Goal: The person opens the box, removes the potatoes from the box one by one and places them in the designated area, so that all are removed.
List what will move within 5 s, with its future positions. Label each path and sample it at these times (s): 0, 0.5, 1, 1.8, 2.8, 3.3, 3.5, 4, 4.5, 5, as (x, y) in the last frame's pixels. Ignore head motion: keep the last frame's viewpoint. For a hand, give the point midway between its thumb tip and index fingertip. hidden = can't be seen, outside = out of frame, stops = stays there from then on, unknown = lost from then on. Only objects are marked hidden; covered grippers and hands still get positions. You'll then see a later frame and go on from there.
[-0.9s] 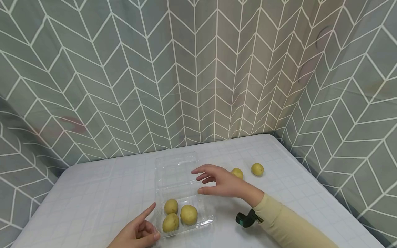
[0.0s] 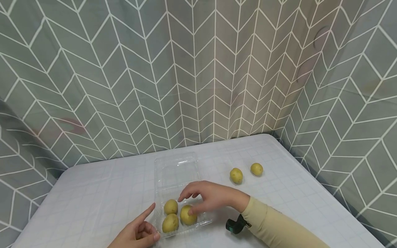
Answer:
large yellow potato: (188, 215) (188, 215) (189, 215) (185, 206) (199, 198) (211, 196) (215, 196) (225, 198) (231, 198) (234, 199)
right hand: (183, 210) (184, 220) (184, 223) (181, 213) (195, 203) (207, 199) (211, 200) (221, 202) (227, 202) (230, 202)

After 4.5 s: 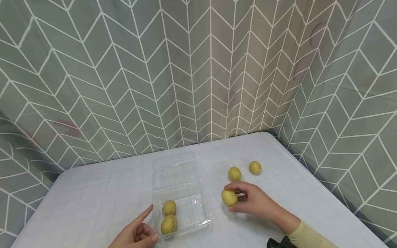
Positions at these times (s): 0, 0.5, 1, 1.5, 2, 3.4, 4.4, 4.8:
right hand: (226, 201) (228, 202) (229, 205) (229, 204) (229, 201) (204, 188) (176, 200) (169, 204)

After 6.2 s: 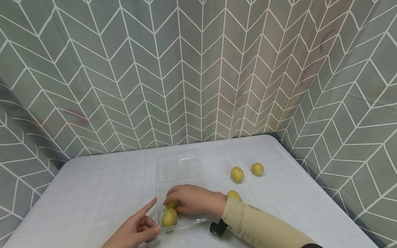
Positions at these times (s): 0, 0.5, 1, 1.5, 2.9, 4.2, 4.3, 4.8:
small round yellow potato: (172, 204) (175, 198) (185, 190) (199, 185) (240, 180) (255, 189) stops
right hand: (167, 210) (170, 203) (180, 195) (194, 190) (237, 183) (252, 192) stops

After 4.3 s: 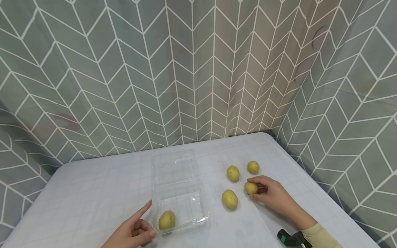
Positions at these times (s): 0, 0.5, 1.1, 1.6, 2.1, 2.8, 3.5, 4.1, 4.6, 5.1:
right hand: (248, 191) (248, 192) (249, 191) (251, 186) (249, 176) (213, 171) (177, 185) (159, 203) (153, 216) (158, 222)

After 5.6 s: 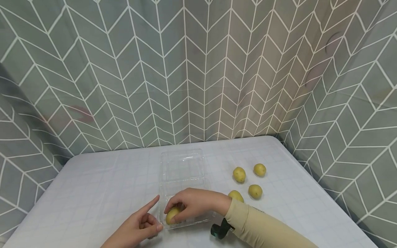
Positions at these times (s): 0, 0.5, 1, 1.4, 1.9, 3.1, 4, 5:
oval yellow potato: (174, 215) (175, 214) (173, 208) (176, 202) (190, 191) (227, 179) (255, 176) (272, 179)
right hand: (167, 221) (168, 220) (166, 215) (170, 207) (185, 195) (224, 181) (252, 177) (270, 180)

